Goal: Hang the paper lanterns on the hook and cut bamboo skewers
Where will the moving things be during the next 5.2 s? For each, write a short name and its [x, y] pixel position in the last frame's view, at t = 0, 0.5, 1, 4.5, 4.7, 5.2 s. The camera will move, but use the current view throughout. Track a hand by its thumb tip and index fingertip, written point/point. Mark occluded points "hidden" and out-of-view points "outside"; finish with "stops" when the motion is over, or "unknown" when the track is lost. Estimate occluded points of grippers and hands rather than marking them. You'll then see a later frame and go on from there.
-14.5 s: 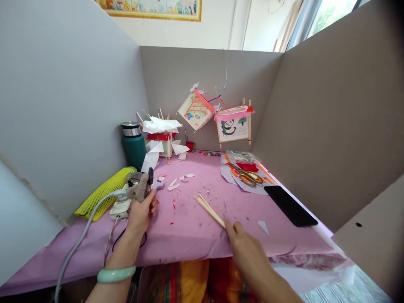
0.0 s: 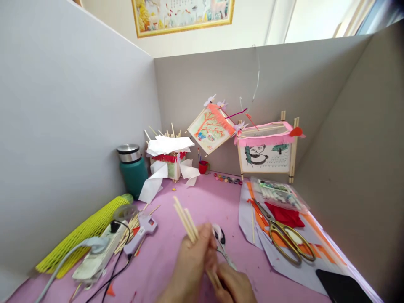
black-handled scissors: [220, 242] [220, 242] [220, 242] outside [296, 284] [284, 271]
grey furry hair clip: [207, 258] [207, 256] [246, 221] [247, 228] [247, 228] [243, 221]
small bunch of bamboo sticks: [193, 233] [178, 222] [229, 226] [187, 217] [182, 212] [203, 205]
left hand: [206, 220]/[211, 243] [192, 224]/[190, 245] [212, 240]/[217, 241] [171, 238]/[178, 225] [165, 239]/[174, 221] [195, 218]/[198, 223]
right hand: [220, 292]/[211, 285] [212, 271]/[215, 262] [251, 232]/[250, 231] outside outside [252, 226]/[252, 222]

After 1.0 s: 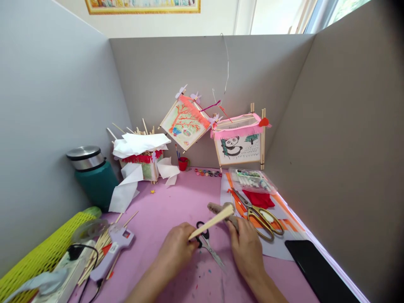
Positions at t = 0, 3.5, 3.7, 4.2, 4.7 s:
black-handled scissors: [207, 243] outside [272, 265] [261, 257] [251, 248]
grey furry hair clip: [226, 214] [227, 220] [227, 220] [223, 214] [224, 201]
small bunch of bamboo sticks: [211, 222] [167, 221] [161, 218] [183, 206] [181, 217]
left hand: [195, 240]/[200, 240] [149, 250]/[157, 233] [142, 253]/[152, 230] [175, 221]/[179, 225] [181, 222]/[187, 222]
right hand: [231, 223]/[231, 223] outside [284, 283]/[296, 296] [232, 217]/[231, 213] [181, 206]/[181, 214]

